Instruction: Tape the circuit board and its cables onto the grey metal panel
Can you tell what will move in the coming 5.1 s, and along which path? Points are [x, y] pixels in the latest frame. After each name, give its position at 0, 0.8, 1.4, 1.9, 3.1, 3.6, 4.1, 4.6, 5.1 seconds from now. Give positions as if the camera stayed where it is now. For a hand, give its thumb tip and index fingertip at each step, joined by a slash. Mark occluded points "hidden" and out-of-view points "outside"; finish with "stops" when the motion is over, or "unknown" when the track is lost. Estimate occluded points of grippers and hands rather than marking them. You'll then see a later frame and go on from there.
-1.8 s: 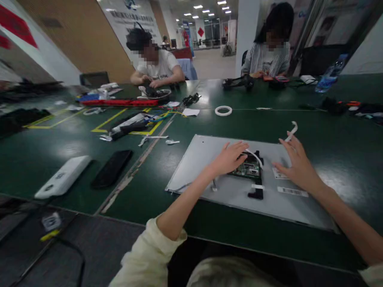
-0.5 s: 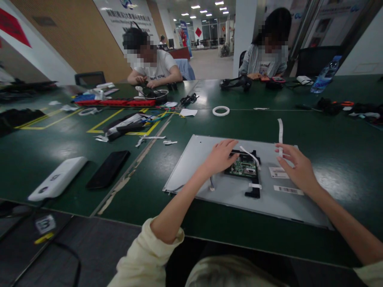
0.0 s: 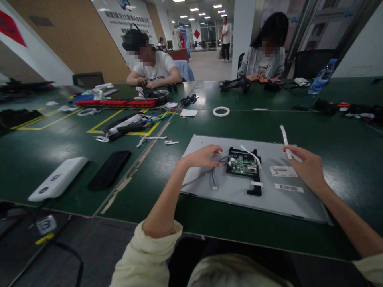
white tape strip: [285, 141] [281, 142] [222, 152] [221, 155] [221, 165] [218, 157] stops
white tape strip: [257, 183] [259, 179] hidden hidden hidden [259, 177] [261, 170] stops
left hand: [220, 165]/[223, 153] [216, 167]/[221, 159] [211, 133]/[223, 146] [219, 148]/[222, 148] [216, 149]/[220, 137] [244, 161]/[248, 158] [251, 168]/[257, 167] [251, 178]/[257, 173] [254, 168]/[259, 171]
right hand: [289, 155]/[284, 148] [285, 146]/[282, 142] [230, 165]/[227, 162] [232, 164]/[226, 163] [243, 175]/[236, 173] [260, 181]/[257, 178] [265, 172]/[263, 172] stops

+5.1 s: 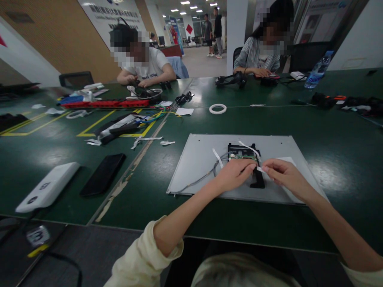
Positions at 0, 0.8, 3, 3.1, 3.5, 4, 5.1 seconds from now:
black smartphone: [104, 175] [104, 175] hidden hidden [127, 167] [129, 163] [132, 162]
white tape strip: [260, 169] [260, 175] [259, 180] stops
left hand: [255, 167]/[260, 170] [251, 176]/[247, 179] unknown
right hand: [264, 171]/[262, 170] [267, 174]/[266, 171] [277, 177]/[271, 171] [276, 177]/[270, 172] stops

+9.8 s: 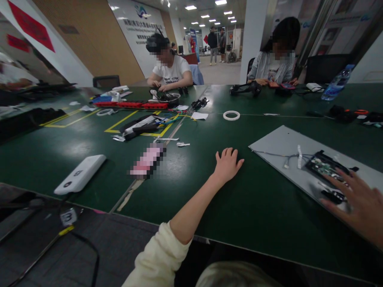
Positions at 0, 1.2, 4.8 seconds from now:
grey metal panel: [323, 170] [359, 150] [343, 145]
circuit board in black bracket with cables: [327, 169] [373, 160] hidden
white tape strip: [299, 157] [353, 146] hidden
right hand: [321, 204]/[321, 178] [344, 167]/[366, 159] unknown

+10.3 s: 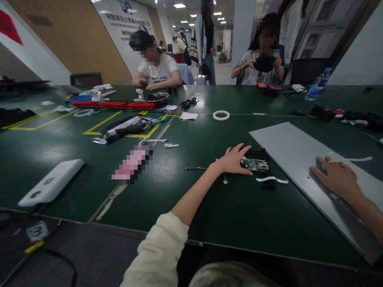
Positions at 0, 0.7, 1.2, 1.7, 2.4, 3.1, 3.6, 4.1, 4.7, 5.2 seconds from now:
grey metal panel: hidden [293, 169] [283, 166] [284, 169] [269, 166] [256, 170] [249, 172] [247, 172] [244, 170] [244, 170]
circuit board in black bracket with cables: [255, 164] [253, 162] [251, 164] [250, 166] [241, 170] [231, 183] [227, 193] [226, 194] [231, 193] [239, 176]
white tape strip: hidden hidden hidden [226, 163] [218, 172] [206, 189] [203, 201] [202, 203] hidden hidden
white tape strip: [272, 179] [269, 181] [266, 183] [266, 184] [260, 188] [253, 199] [252, 211] [251, 212] [249, 210] [254, 196]
white tape strip: hidden [313, 148] [313, 140] [357, 156] [348, 148] [333, 150] [323, 151] [307, 155] stops
left hand: [252, 174]/[252, 146] [247, 173]/[250, 145] [243, 157]/[240, 140] [223, 141]/[221, 139] [210, 149]/[206, 152] [215, 148]/[213, 147] [212, 156]/[209, 152] [221, 150]/[210, 140] [234, 212]/[238, 170] [241, 193]/[251, 157]

